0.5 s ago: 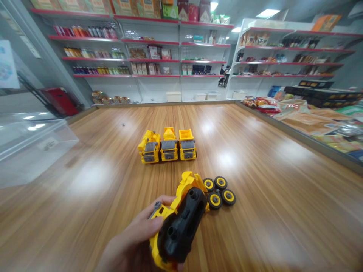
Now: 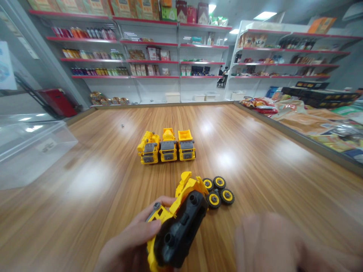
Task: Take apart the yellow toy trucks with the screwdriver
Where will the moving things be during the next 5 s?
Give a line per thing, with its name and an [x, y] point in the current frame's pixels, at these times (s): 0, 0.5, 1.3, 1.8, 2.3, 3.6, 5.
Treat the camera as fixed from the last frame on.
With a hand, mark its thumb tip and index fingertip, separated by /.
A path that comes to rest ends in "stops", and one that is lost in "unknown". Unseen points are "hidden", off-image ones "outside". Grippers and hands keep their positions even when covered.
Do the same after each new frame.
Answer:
yellow toy truck cab: [158, 236] [163, 240] [168, 237] [175, 247] [165, 236] [166, 243] [171, 245]
black toy truck chassis: [184, 228] [194, 248] [196, 245] [207, 256] [184, 215] [185, 220] [196, 226]
flat yellow truck bed plate: [187, 193] [192, 216] [212, 165] [210, 170] stops
black screwdriver: hidden [219, 199] [226, 163] [224, 167] [225, 170] [212, 209] hidden
left hand: [165, 220]/[178, 206] [167, 247]/[186, 220] [172, 243]/[188, 219] [182, 262]/[193, 243] [167, 222]/[173, 217] [172, 220]/[175, 218] [185, 262]/[182, 237]

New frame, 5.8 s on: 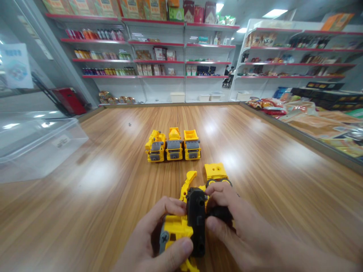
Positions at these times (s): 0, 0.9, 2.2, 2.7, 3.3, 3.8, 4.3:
yellow toy truck cab: [176, 238] [177, 238] [167, 241] [168, 243] [173, 246] [172, 242] [170, 241]
black toy truck chassis: [196, 221] [197, 222] [188, 218] [192, 217] [211, 181] [216, 183] [242, 164]
black screwdriver: [220, 215] [221, 217] [222, 215] [220, 220] [239, 192] [236, 181] [250, 158]
gray truck front grille: hidden hidden [166, 254] [169, 259] hidden hidden [162, 263]
gray cab interior insert: hidden hidden hidden hidden [178, 248] [176, 243] [175, 238]
left hand: [189, 238]/[185, 225] [189, 236]/[183, 223] [177, 208]/[188, 213] [179, 213]/[189, 215] [178, 226]/[201, 210] [176, 217]/[197, 209] [174, 215]/[194, 209]
right hand: [214, 218]/[206, 199] [215, 220]/[204, 196] [220, 216]/[208, 208] [201, 249]/[198, 214] [222, 172]/[229, 189] [223, 166]/[231, 179] [237, 149]/[245, 163]

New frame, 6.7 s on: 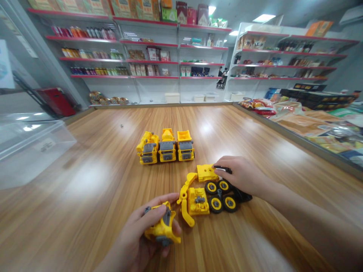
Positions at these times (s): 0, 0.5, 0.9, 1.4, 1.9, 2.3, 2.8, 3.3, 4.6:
yellow toy truck cab: [161, 224] [161, 225] [158, 218] [168, 210] [170, 217] [173, 218] [174, 218] [177, 227] [181, 230]
black screwdriver: [223, 169] [223, 172] [223, 173] [202, 211] [208, 214] [208, 214] [201, 213] [220, 214] [218, 218]
gray truck front grille: [164, 240] [164, 241] [160, 230] [178, 211] [185, 211] [186, 212] [188, 212] [194, 219] [195, 220]
gray cab interior insert: [167, 216] [167, 217] [160, 207] hidden hidden hidden hidden hidden hidden
left hand: [168, 202]/[177, 197] [168, 202]/[177, 196] [158, 199]/[169, 195] [166, 203]/[172, 197] [177, 230]/[182, 216] [172, 216]/[190, 221] [164, 215]/[189, 220] [173, 249]/[186, 226] [180, 247]/[196, 223]
right hand: [217, 170]/[216, 173] [216, 172]/[217, 177] [213, 170]/[216, 183] [198, 218]/[190, 213] [202, 214]/[208, 229] [202, 216]/[199, 222] [207, 216]/[200, 222] [200, 212]/[207, 237] [202, 217]/[215, 234]

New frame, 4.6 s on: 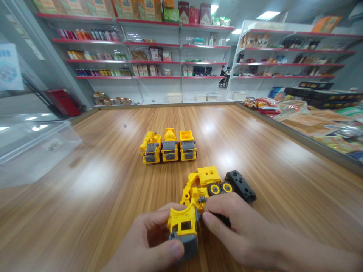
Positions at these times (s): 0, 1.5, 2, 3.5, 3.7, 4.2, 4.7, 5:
yellow toy truck cab: [184, 229] [184, 227] [184, 223] [183, 220] [183, 220] [183, 221] [185, 229] [184, 227]
black screwdriver: [221, 218] [217, 215] [217, 211] [230, 182] [228, 185] [225, 188] [218, 214] [218, 215]
gray truck front grille: [198, 219] [197, 216] [197, 213] [193, 209] [193, 209] [193, 210] [198, 215] [198, 214]
left hand: [183, 246]/[198, 222] [186, 248]/[192, 222] [187, 240]/[195, 218] [183, 226]/[194, 212] [183, 226]/[194, 212] [183, 226]/[193, 214] [185, 240]/[196, 220] [181, 238]/[193, 218]
right hand: [204, 217]/[218, 234] [202, 218]/[208, 227] [205, 216]/[204, 215] [223, 185]/[222, 187] [221, 189]/[220, 190] [221, 190]/[217, 192] [202, 229]/[199, 210] [204, 223]/[204, 219]

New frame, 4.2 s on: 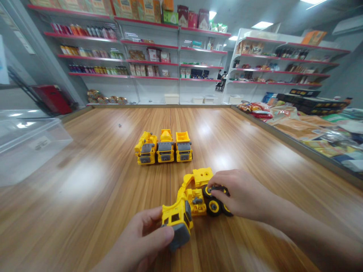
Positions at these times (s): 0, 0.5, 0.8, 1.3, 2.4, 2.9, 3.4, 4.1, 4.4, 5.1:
yellow toy truck cab: [177, 222] [179, 230] [178, 229] [177, 226] [176, 227] [182, 241] [183, 250] hidden hidden [186, 244]
black screwdriver: [220, 189] [212, 215] [212, 216] [219, 190] [215, 228] [214, 240] [215, 248] [215, 241] [215, 234] [214, 237]
gray truck front grille: [188, 211] [192, 216] [192, 215] [205, 194] [202, 196] stops
gray cab interior insert: hidden hidden hidden hidden [179, 223] [185, 236] [186, 252] hidden hidden [188, 242]
left hand: [177, 228]/[187, 215] [178, 241]/[190, 221] [175, 239]/[187, 219] [176, 231]/[186, 217] [165, 225]/[184, 200] [179, 253]/[193, 215] [180, 268]/[194, 220] unknown
right hand: [215, 191]/[212, 193] [196, 230]/[194, 211] [198, 224]/[198, 220] [213, 190]/[218, 198] [212, 248]/[195, 236] [200, 251]/[192, 241] [196, 263]/[202, 249] [198, 260]/[204, 243] [200, 252]/[205, 238] [198, 267]/[202, 244]

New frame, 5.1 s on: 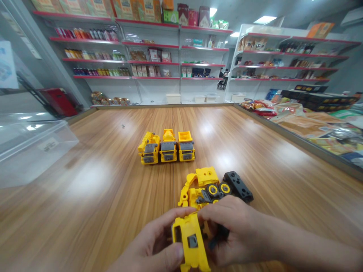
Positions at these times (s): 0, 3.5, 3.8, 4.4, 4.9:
yellow toy truck cab: [190, 243] [183, 226] [182, 213] [179, 207] [171, 237]
black screwdriver: [218, 236] hidden [248, 210] [222, 206] [219, 213]
gray cab interior insert: [193, 241] [208, 188] stops
left hand: [187, 247]/[195, 215] [183, 235]/[187, 205] [183, 224]/[190, 211] [178, 214]/[170, 189] [179, 231]/[184, 229]

